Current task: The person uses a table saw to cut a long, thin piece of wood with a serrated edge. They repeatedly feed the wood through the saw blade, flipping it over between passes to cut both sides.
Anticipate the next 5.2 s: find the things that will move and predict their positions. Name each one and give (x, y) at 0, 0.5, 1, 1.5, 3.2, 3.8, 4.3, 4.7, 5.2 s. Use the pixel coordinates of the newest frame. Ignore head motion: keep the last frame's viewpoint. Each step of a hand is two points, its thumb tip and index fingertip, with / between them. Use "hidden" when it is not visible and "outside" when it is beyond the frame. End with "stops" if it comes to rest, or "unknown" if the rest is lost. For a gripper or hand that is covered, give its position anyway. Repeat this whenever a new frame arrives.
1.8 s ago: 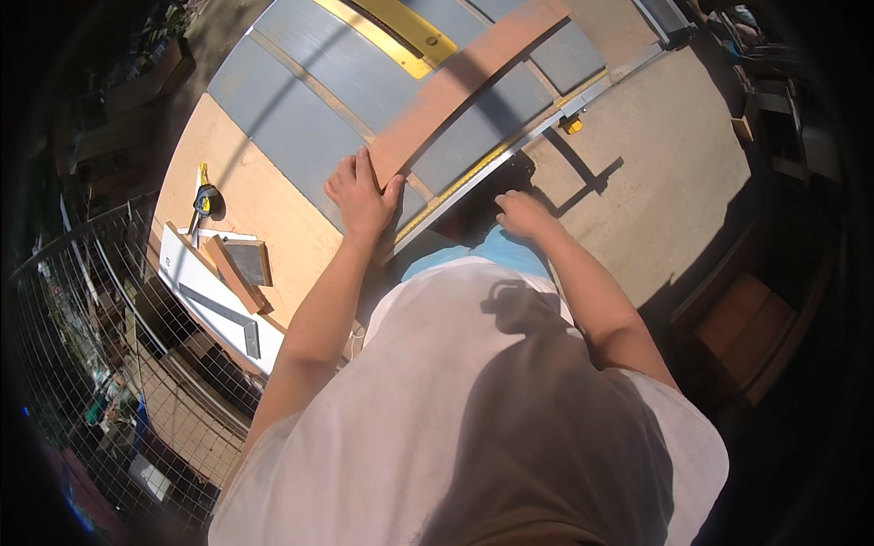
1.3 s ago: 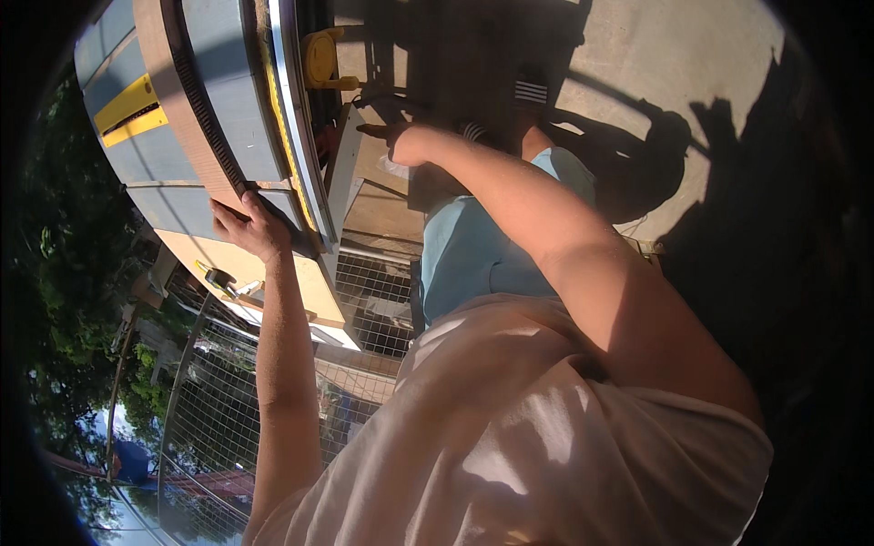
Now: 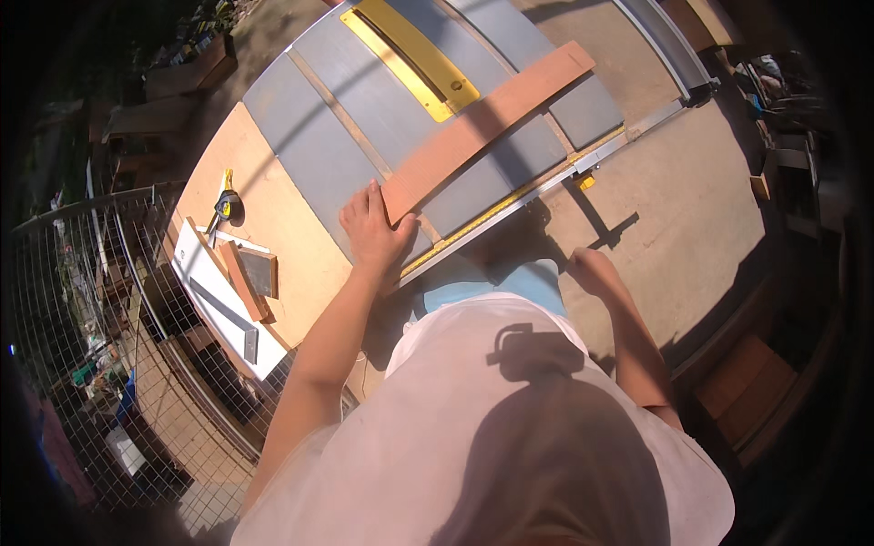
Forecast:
long plywood strip with kerf cuts: (475, 127) (485, 134) (492, 119) (502, 114) (479, 121) (475, 123) (471, 122) (461, 107) (452, 96)
left hand: (408, 217)/(375, 183) (410, 224)/(386, 189) (412, 195)/(397, 170) (415, 180)/(409, 157) (396, 207)/(376, 167) (399, 210)/(378, 168) (396, 205)/(374, 167) (386, 191)/(363, 156) (377, 180)/(355, 145)
right hand: (570, 268)/(576, 270) (540, 125)/(510, 92) (556, 114)/(533, 88) (569, 110)/(549, 86) (540, 109)/(504, 83) (541, 106)/(499, 82) (542, 108)/(499, 80) (533, 93)/(492, 66) (526, 84)/(481, 55)

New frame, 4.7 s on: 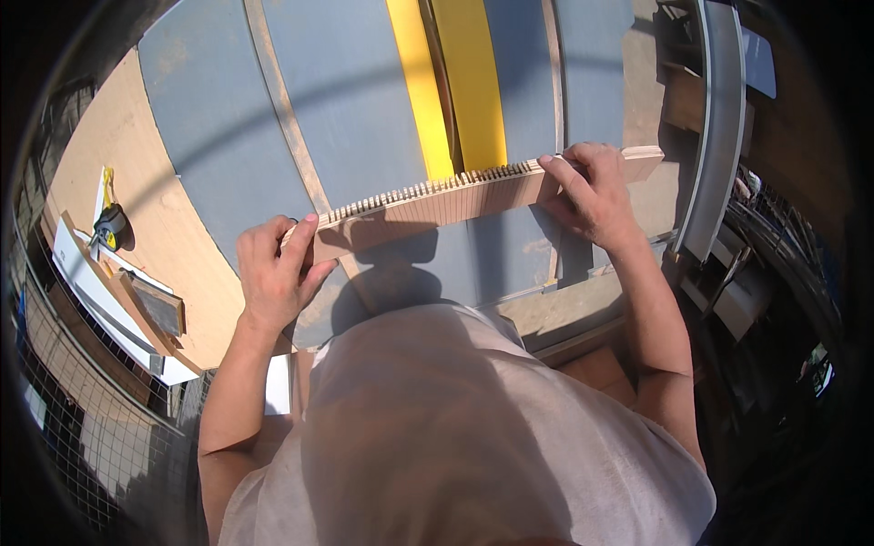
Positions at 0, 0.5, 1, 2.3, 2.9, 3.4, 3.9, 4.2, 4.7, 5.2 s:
long plywood strip with kerf cuts: (472, 195) (471, 179) (471, 176) (466, 169) (465, 153) (464, 126) (458, 94) (457, 71) (450, 32) outside
left hand: (333, 262)/(312, 215) (324, 246)/(304, 198) (323, 248)/(302, 197) (316, 240)/(300, 181) (311, 223)/(296, 163) (310, 206)/(290, 139) (300, 178)/(278, 109) (293, 157)/(274, 90) (281, 123)/(264, 58) (248, 53)/(239, 3)
right hand: (557, 197)/(543, 161) (557, 183)/(543, 141) (556, 181)/(542, 139) (552, 186)/(541, 126) (551, 172)/(538, 110) (546, 147)/(535, 87) (547, 116)/(531, 56) (545, 94)/(527, 32) (535, 51)/outside outside

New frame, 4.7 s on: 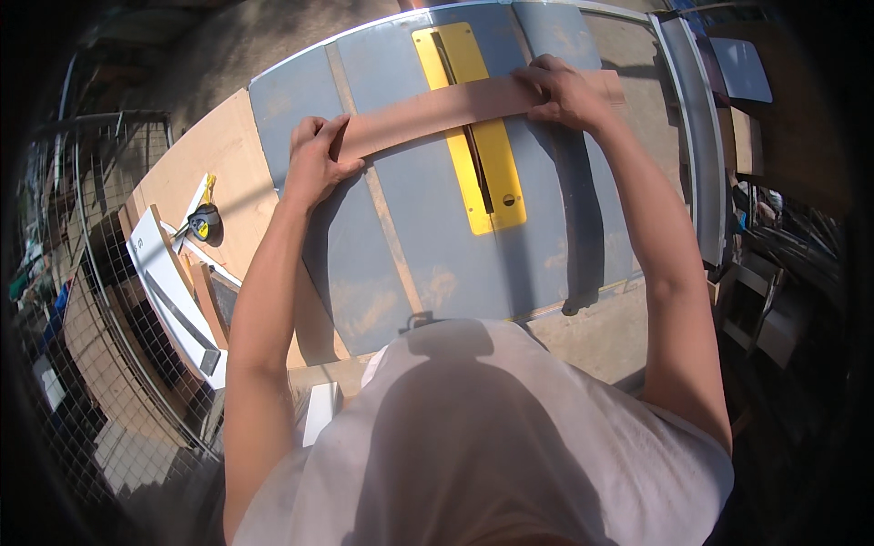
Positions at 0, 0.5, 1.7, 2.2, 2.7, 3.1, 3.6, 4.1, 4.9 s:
long plywood strip with kerf cuts: (474, 101) (463, 50) (527, 166) (526, 188) (522, 205) stops
left hand: (357, 167)/(345, 117) (335, 111)/(326, 74) (420, 193)/(414, 157) (422, 231)/(412, 181) (425, 257)/(409, 212) (424, 258)/(406, 213) stops
right hand: (537, 109)/(517, 67) (519, 60)/(503, 21) (615, 172)/(596, 141) (567, 207)/(563, 157) (573, 216)/(560, 179) (573, 216)/(553, 180) stops

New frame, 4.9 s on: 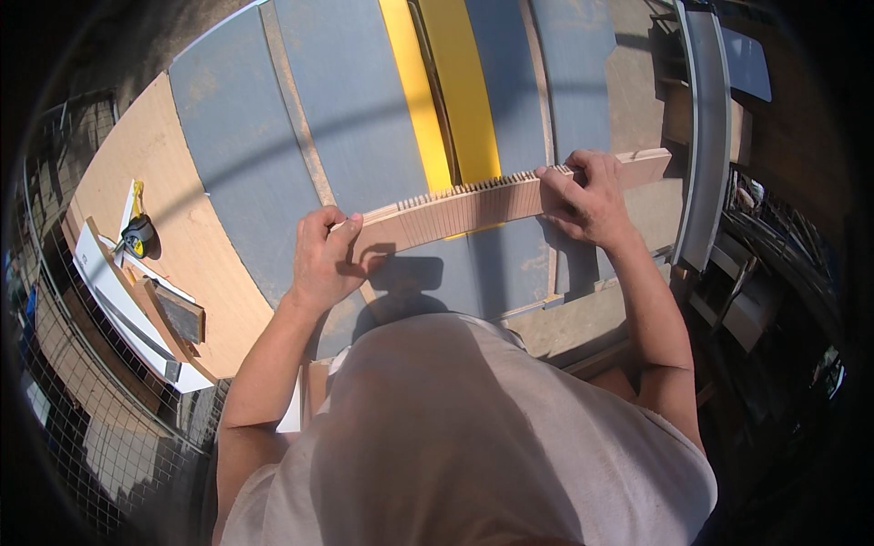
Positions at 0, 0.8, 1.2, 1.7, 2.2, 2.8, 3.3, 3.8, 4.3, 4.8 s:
long plywood strip with kerf cuts: (503, 199) (497, 191) (496, 186) (494, 163) (491, 124) (486, 73) (494, 54) (509, 209) (504, 210) (500, 203)
left hand: (376, 256)/(359, 215) (379, 253)/(354, 202) (380, 245)/(350, 191) (371, 227)/(342, 168) (354, 192)/(334, 130) (340, 145)/(316, 81) (332, 130)/(307, 87) (403, 264)/(378, 217) (390, 270)/(375, 220) (388, 263)/(372, 212)
right hand: (552, 212)/(539, 172) (546, 210)/(531, 156) (544, 205)/(530, 149) (541, 184)/(527, 126) (532, 151)/(524, 89) (535, 101)/(517, 39) (563, 67)/(549, 33) (573, 212)/(560, 178) (547, 226)/(538, 177) (550, 220)/(535, 167)

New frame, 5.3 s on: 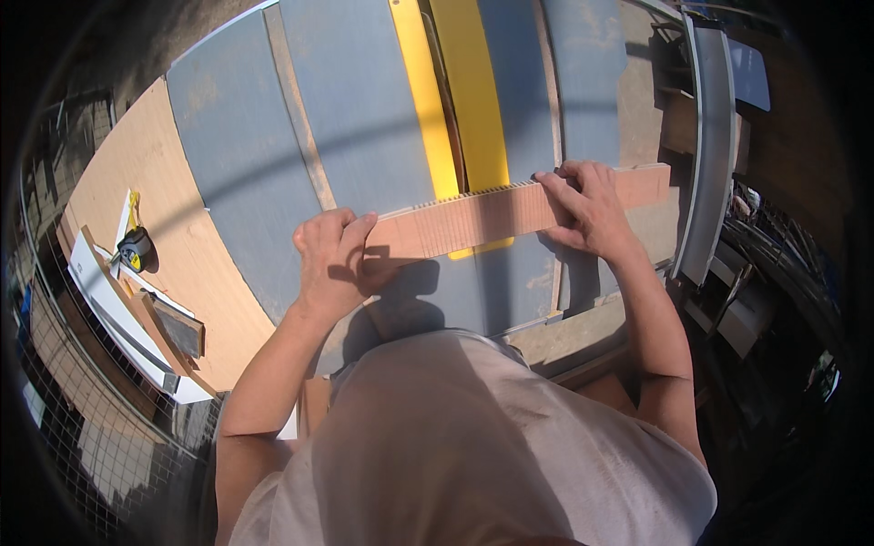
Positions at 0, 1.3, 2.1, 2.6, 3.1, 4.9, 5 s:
long plywood strip with kerf cuts: (505, 213) (500, 164) (499, 110) (496, 78) (494, 67) (517, 212) (516, 211)
left hand: (390, 269)/(373, 215) (374, 227)/(353, 166) (360, 176)/(338, 115) (356, 146)/(332, 88) (352, 137)/(330, 81) (396, 264)/(380, 224) (395, 264)/(380, 223)
right hand: (553, 229)/(540, 176) (548, 184)/(536, 127) (540, 140)/(527, 74) (537, 106)/(521, 45) (535, 93)/(517, 35) (562, 216)/(554, 187) (561, 216)/(553, 186)

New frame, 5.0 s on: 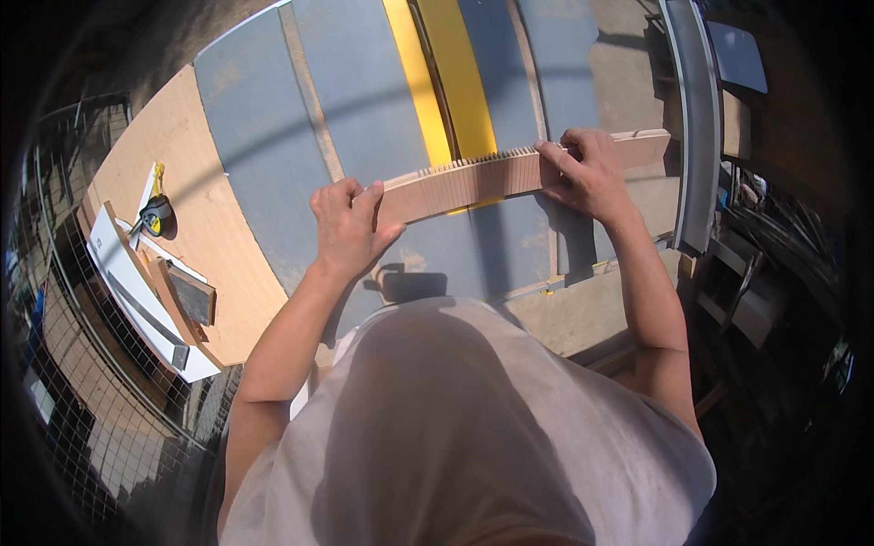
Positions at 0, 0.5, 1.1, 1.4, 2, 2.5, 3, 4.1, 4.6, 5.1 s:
long plywood strip with kerf cuts: (507, 172) (505, 176) (503, 176) (501, 176) (494, 152) (492, 123) (487, 92) (508, 67) (508, 187) (500, 184)
left hand: (398, 229)/(381, 185) (402, 233)/(379, 185) (405, 234)/(376, 185) (406, 234)/(373, 183) (387, 210)/(368, 156) (376, 183)/(357, 127) (370, 153)/(348, 100) (370, 131)/(354, 93) (418, 236)/(393, 186) (402, 234)/(385, 185)
right hand: (553, 180)/(539, 147) (553, 187)/(537, 146) (545, 194)/(529, 144) (539, 194)/(524, 141) (537, 172)/(522, 120) (530, 147)/(517, 92) (524, 120)/(510, 61) (552, 87)/(543, 47) (558, 203)/(548, 156) (542, 203)/(530, 151)

